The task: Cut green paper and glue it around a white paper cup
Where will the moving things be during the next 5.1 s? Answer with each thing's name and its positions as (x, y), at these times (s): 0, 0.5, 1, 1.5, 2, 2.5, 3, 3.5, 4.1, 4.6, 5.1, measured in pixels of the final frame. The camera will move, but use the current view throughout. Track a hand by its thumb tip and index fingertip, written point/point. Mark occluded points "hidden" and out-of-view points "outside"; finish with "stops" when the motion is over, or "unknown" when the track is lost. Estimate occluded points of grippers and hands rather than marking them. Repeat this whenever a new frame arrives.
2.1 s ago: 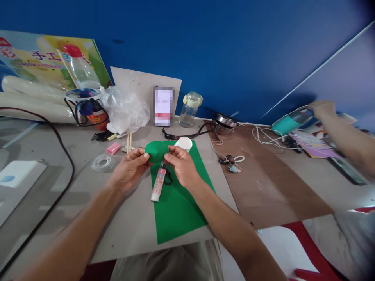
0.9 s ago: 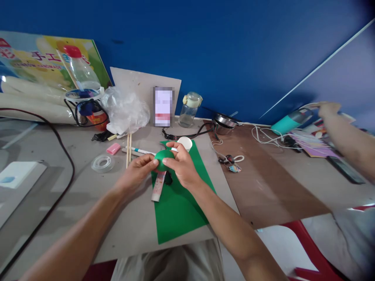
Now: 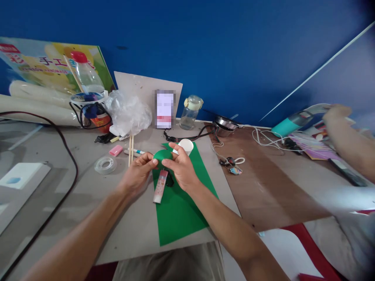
green paper circle: (162, 158) (161, 164) (144, 147) (152, 149) (158, 153) (158, 153) (157, 154) (157, 156) (157, 155) (139, 145) (137, 145)
left hand: (159, 160)/(155, 163) (159, 168)/(158, 165) (144, 152)/(140, 153) (152, 157)/(151, 155) (160, 162)/(159, 155) (161, 162)/(161, 155) (159, 162)/(159, 156) (158, 160)/(158, 157) (160, 160)/(160, 157) (142, 149)/(134, 154) (140, 149)/(133, 151)
right hand: (162, 160)/(169, 144) (161, 162)/(164, 147) (161, 161)/(159, 155) (159, 160)/(163, 150) (158, 163)/(159, 162) (160, 161)/(161, 164) (160, 162)/(162, 166) (159, 163)/(161, 167) (159, 163)/(163, 167) (157, 176)/(151, 176) (164, 189)/(157, 188)

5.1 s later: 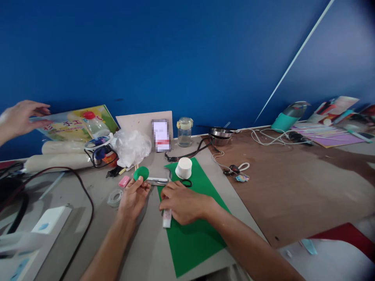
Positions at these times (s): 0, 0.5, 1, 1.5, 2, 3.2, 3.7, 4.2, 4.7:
green paper circle: (141, 174) (143, 174) (143, 174) (144, 175) (150, 176) (160, 183) (157, 180) (154, 178) (153, 185)
pink and white glue stick: (167, 214) (164, 218) (157, 211) (169, 183) (174, 169) (167, 172) (173, 168) (170, 177) (167, 178)
left hand: (144, 177)/(139, 180) (146, 177)/(141, 180) (145, 177)/(139, 180) (146, 177)/(140, 180) (151, 180)/(147, 180) (154, 183)/(156, 181) (153, 181)/(151, 180) (152, 179)/(149, 179) (149, 180)/(154, 181)
right hand: (171, 212)/(165, 212) (168, 217)/(163, 217) (162, 207)/(156, 206) (167, 185)/(163, 177) (172, 175)/(174, 166) (166, 186)/(166, 169) (168, 179)/(172, 165) (176, 172)/(172, 171) (172, 172)/(171, 173)

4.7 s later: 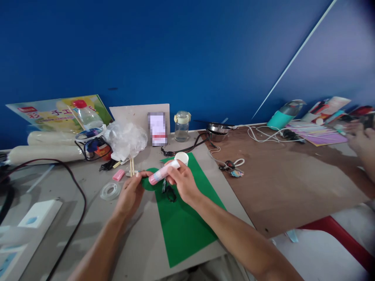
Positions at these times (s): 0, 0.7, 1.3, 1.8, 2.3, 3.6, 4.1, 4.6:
green paper circle: (149, 179) (164, 192) (164, 194) (159, 190) (166, 194) (165, 195) (163, 193) (165, 204)
pink and white glue stick: (163, 173) (162, 179) (162, 182) (160, 176) (161, 178) (163, 176) (162, 176) (160, 183)
left hand: (144, 174)/(150, 175) (164, 187)/(162, 190) (161, 193)/(163, 195) (163, 183)/(157, 189) (163, 187)/(164, 192) (151, 178)/(160, 190) (165, 191)/(163, 188) (155, 197)/(163, 196)
right hand: (168, 166)/(167, 167) (160, 175)/(167, 170) (164, 179)/(156, 174) (162, 173)/(164, 168) (160, 178)/(161, 174) (164, 173)/(159, 171) (159, 174)/(163, 177) (160, 178)/(161, 179)

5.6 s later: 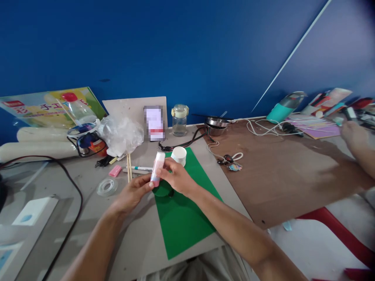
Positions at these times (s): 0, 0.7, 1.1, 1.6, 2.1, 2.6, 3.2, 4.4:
green paper circle: (162, 187) (149, 173) (153, 172) (143, 165) (143, 166) (146, 167) stops
pink and white glue stick: (158, 169) (165, 159) (166, 159) (166, 160) (166, 161) (166, 162) (161, 168) (156, 173)
left hand: (155, 184)/(161, 179) (147, 172)/(142, 159) (150, 175)/(152, 168) (142, 168)/(140, 167) (143, 168)/(142, 166) (145, 169)/(145, 165) (146, 171)/(146, 167) (147, 170)/(143, 174)
right hand: (153, 171)/(156, 171) (160, 166)/(164, 162) (161, 167)/(167, 162) unknown

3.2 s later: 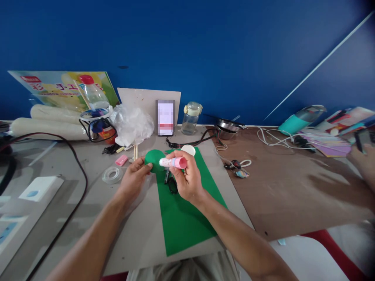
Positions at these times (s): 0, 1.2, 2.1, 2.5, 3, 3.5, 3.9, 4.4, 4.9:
green paper circle: (155, 161) (154, 162) (148, 160) (151, 163) (147, 159) (150, 158) stops
pink and white glue stick: (173, 162) (166, 168) (164, 172) (161, 169) (164, 169) (169, 161) (174, 157) stops
left hand: (154, 163)/(155, 160) (156, 163)/(151, 166) (149, 160)/(149, 159) (153, 163)/(149, 165) (148, 159)/(147, 160) (148, 159)/(149, 156) (150, 159)/(151, 156) stops
right hand: (173, 167)/(174, 155) (164, 173)/(160, 162) (166, 180)/(158, 171) (164, 178)/(154, 174) (164, 178)/(161, 169) (171, 163)/(173, 157) (179, 154)/(181, 153) (176, 155)/(178, 155) (173, 162)/(175, 156)

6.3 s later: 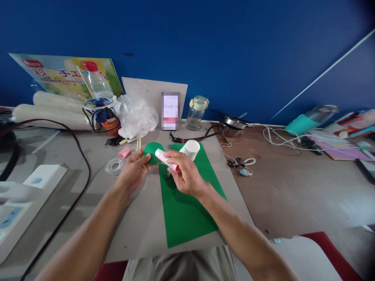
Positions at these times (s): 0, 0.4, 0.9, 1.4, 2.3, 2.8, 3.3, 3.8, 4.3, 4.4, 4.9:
green paper circle: (153, 153) (154, 152) (154, 152) (153, 153) (156, 154) (156, 154) (154, 154) (150, 153) (148, 149) (150, 150) (160, 157)
pink and white glue stick: (167, 160) (173, 158) (175, 153) (174, 154) (175, 155) (174, 156) (169, 162) (164, 168) (170, 175) (172, 176) (179, 173)
left hand: (153, 154)/(154, 150) (154, 154)/(154, 151) (153, 153)/(154, 150) (154, 153)/(154, 151) (155, 154)/(156, 152) (155, 154)/(155, 152) (155, 154)/(155, 153) (151, 153)/(149, 154) (147, 149)/(148, 147) (149, 150)/(150, 148) (157, 157)/(159, 156)
right hand: (172, 169)/(166, 164) (174, 168)/(172, 161) (178, 154)/(182, 149) (178, 151)/(181, 149) (177, 152)/(180, 150) (174, 156)/(176, 152) (169, 166)/(167, 157) (166, 173)/(160, 166) (167, 160)/(168, 160) (168, 160)/(169, 162) (168, 159)/(172, 160)

